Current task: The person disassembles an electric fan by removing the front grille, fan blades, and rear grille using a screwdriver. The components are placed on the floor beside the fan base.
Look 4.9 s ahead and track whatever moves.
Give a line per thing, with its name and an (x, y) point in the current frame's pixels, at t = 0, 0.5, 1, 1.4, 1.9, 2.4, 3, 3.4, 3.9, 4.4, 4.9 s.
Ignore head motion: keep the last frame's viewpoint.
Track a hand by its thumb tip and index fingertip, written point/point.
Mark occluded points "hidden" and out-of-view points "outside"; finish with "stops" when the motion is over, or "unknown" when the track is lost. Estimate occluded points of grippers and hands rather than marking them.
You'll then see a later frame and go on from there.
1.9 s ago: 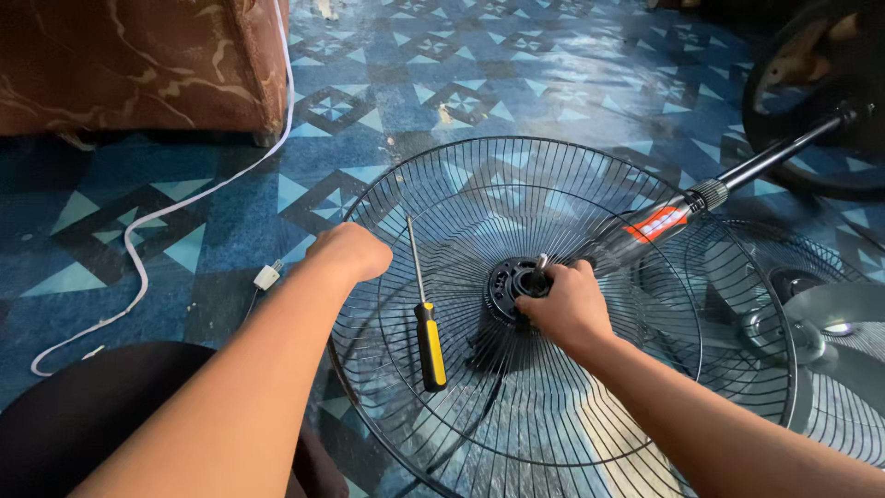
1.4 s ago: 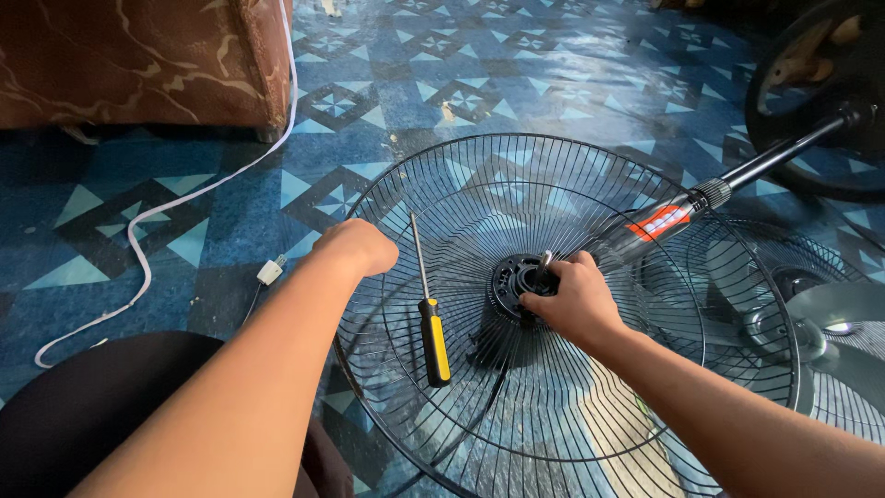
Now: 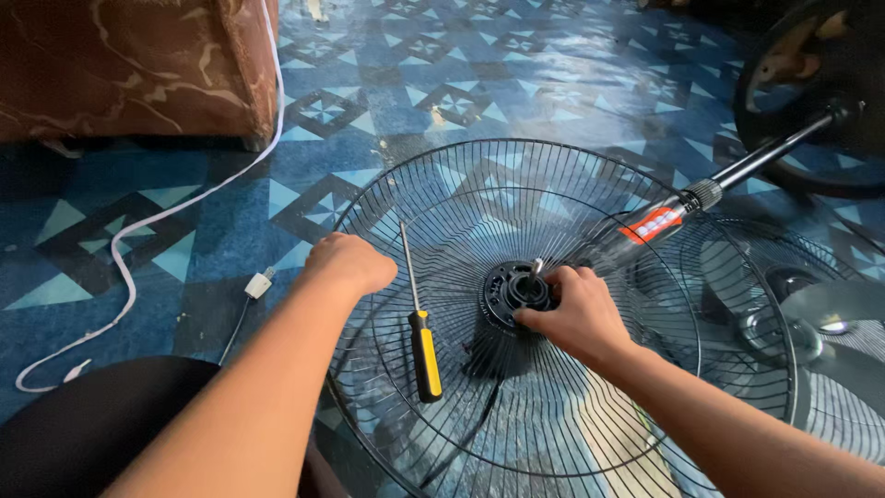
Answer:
left hand: (373, 270)/(346, 255) (370, 267)/(339, 248) (375, 270)/(351, 262) (381, 271)/(339, 249) (375, 277)/(342, 257) (373, 286)/(319, 233) (384, 284)/(324, 230) (379, 272)/(322, 237) (443, 252)/(435, 224) (493, 280)/(506, 267) (493, 284)/(509, 269)
right hand: (521, 317)/(551, 286) (514, 311)/(548, 274) (519, 311)/(535, 280) (516, 305)/(519, 266) (520, 308)/(515, 269) (525, 316)/(559, 282) (527, 314)/(547, 274) (544, 304)/(548, 277) (552, 285)/(550, 275) (552, 284)/(560, 276) (555, 286)/(563, 280)

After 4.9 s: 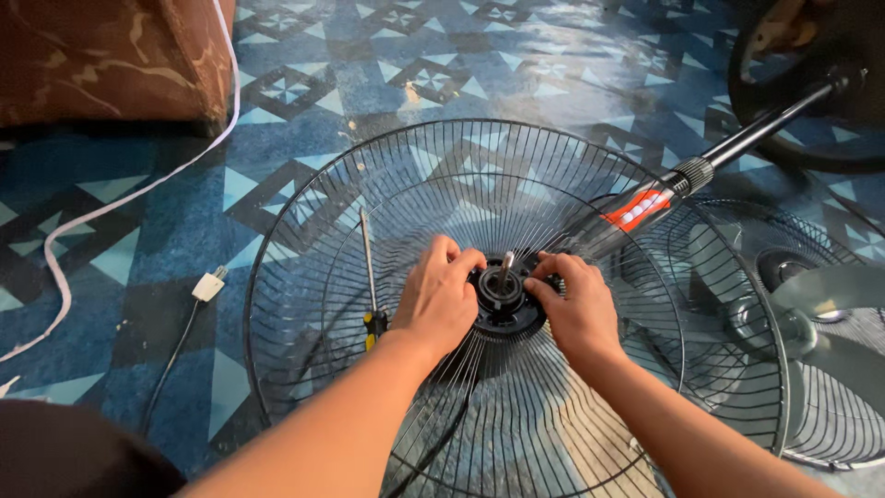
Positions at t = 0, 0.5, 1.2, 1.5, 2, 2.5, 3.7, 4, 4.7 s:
left hand: (460, 283)/(478, 266) (459, 290)/(477, 269) (455, 301)/(470, 272) (456, 305)/(469, 275) (456, 302)/(467, 272) (456, 298)/(468, 272) (475, 307)/(470, 289) (480, 314)/(472, 298) (455, 299)/(460, 271)
right hand: (530, 284)/(540, 276) (529, 282)/(542, 278) (524, 270)/(541, 270) (522, 269)/(547, 269) (506, 322)/(540, 263) (503, 313)/(549, 256) (520, 307)/(546, 266) (525, 298)/(546, 269) (528, 292)/(544, 266)

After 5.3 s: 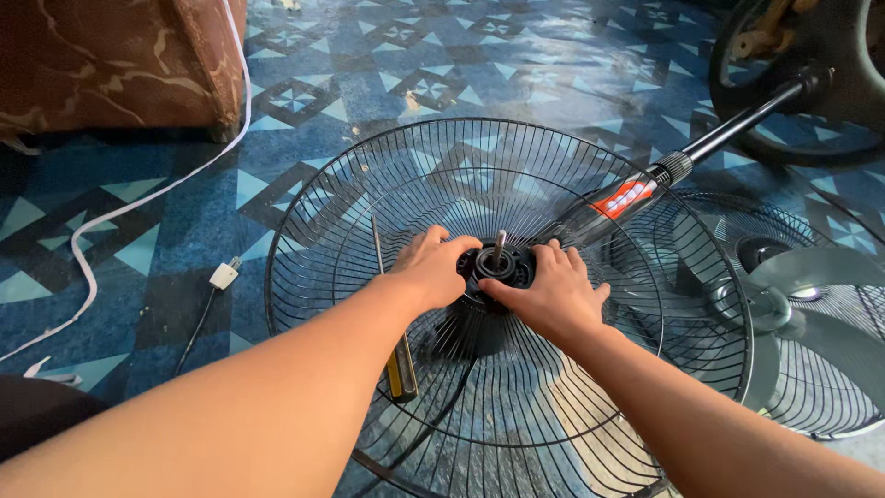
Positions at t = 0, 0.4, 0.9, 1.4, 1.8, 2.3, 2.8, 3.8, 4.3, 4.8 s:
left hand: (459, 284)/(479, 246) (457, 282)/(474, 258) (463, 292)/(473, 269) (465, 287)/(467, 277) (482, 286)/(485, 291) (436, 276)/(450, 239) (458, 277)/(477, 250) (459, 289)/(467, 247) (467, 292)/(463, 265) (458, 288)/(469, 269)
right hand: (482, 290)/(539, 248) (501, 292)/(538, 270) (512, 301)/(535, 265) (519, 279)/(535, 277) (527, 267)/(541, 274) (511, 268)/(526, 261) (487, 294)/(533, 278) (499, 286)/(538, 272) (521, 265)/(537, 268) (503, 286)/(534, 268)

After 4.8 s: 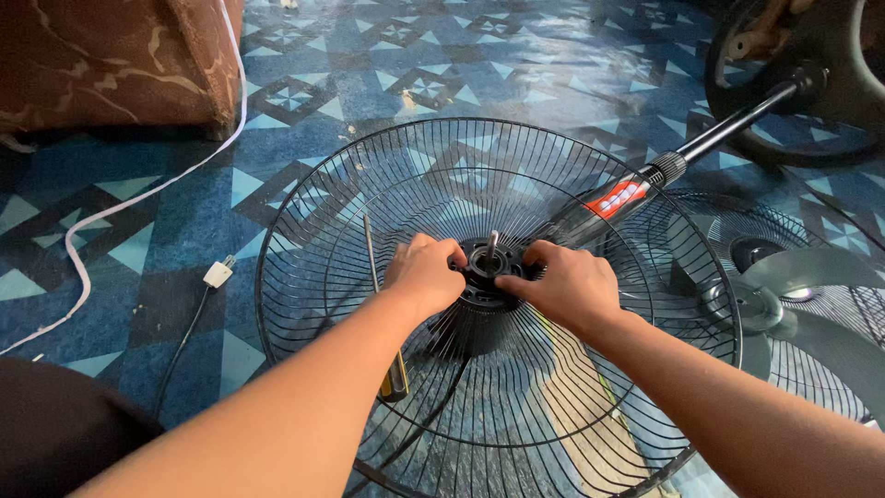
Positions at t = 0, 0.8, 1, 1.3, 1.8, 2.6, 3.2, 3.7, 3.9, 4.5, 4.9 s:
left hand: (453, 284)/(464, 266) (484, 282)/(483, 278) (466, 263)/(463, 255) (459, 268)/(458, 271) (480, 289)/(487, 279) (465, 291)/(469, 281) (443, 361)/(449, 291) (449, 366)/(460, 293) (451, 374)/(458, 305) (454, 373)/(444, 317) (452, 376)/(445, 325)
right hand: (499, 283)/(530, 265) (526, 253)/(528, 243) (507, 266)/(518, 247) (512, 280)/(523, 266) (520, 262)/(516, 240) (521, 266)/(525, 260) (520, 269)/(525, 236) (506, 269)/(541, 223) (483, 279)/(538, 226) (467, 279)/(526, 245) (474, 277)/(511, 242)

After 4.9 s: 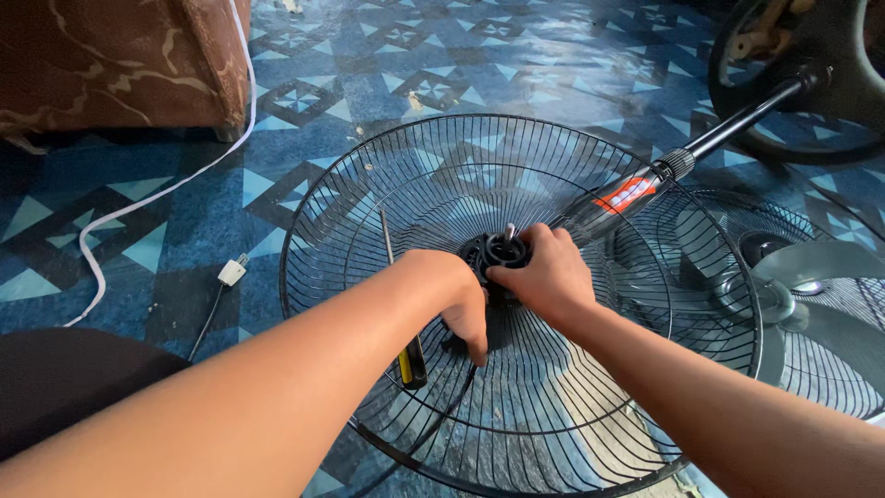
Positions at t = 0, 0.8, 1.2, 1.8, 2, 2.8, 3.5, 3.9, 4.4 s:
black plastic lock ring: (506, 252) (525, 221) (701, 184) (766, 301) (747, 292) hidden (755, 291) stops
left hand: (475, 371)/(464, 323) (476, 361)/(461, 316) (502, 379)/(475, 336) (514, 392)/(480, 341) (515, 393)/(475, 342) (518, 395)/(473, 352) (481, 334)/(459, 303) (453, 290)/(418, 266) (351, 218)/(285, 159)
right hand: (492, 275)/(528, 241) (514, 252)/(545, 207) (663, 212)/(722, 192) (755, 320)/(764, 315) (751, 311)/(763, 306) (694, 214)/(705, 197) (621, 242)/(632, 212) (530, 271)/(546, 244) (697, 259)/(742, 226)

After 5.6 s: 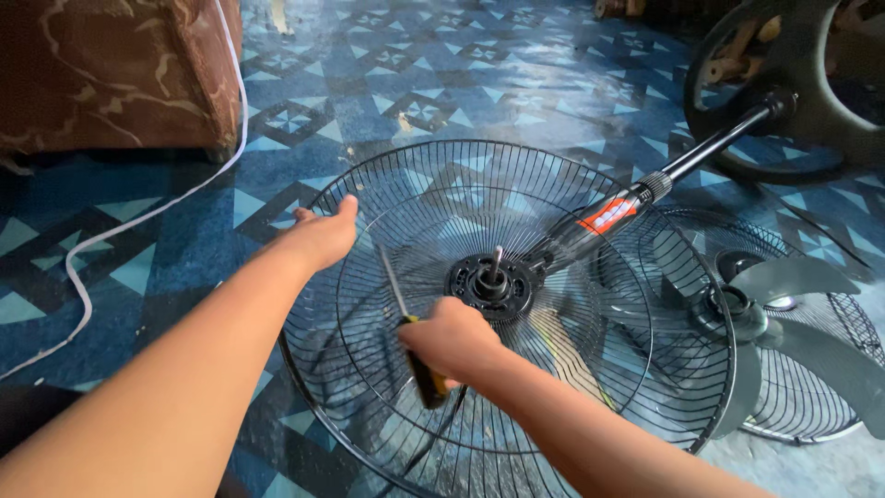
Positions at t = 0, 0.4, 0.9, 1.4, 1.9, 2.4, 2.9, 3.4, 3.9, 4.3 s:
black wire rear fan grille: (489, 288) (489, 276) (488, 290) (533, 250) (689, 202) outside outside outside outside outside
yellow and black screwdriver: (411, 326) (681, 237) (756, 334) (863, 290) outside outside outside outside outside outside
left hand: (351, 202)/(289, 211) (312, 237)/(298, 260) (289, 274)/(304, 297) (297, 226)/(318, 265) (493, 129)/(489, 173) (758, 175)/(726, 195) outside outside outside (535, 211)/(531, 207)
right hand: (399, 339)/(427, 345) (645, 234)/(644, 248) (712, 340)/(708, 336) (798, 289)/(785, 286) outside outside outside outside outside outside

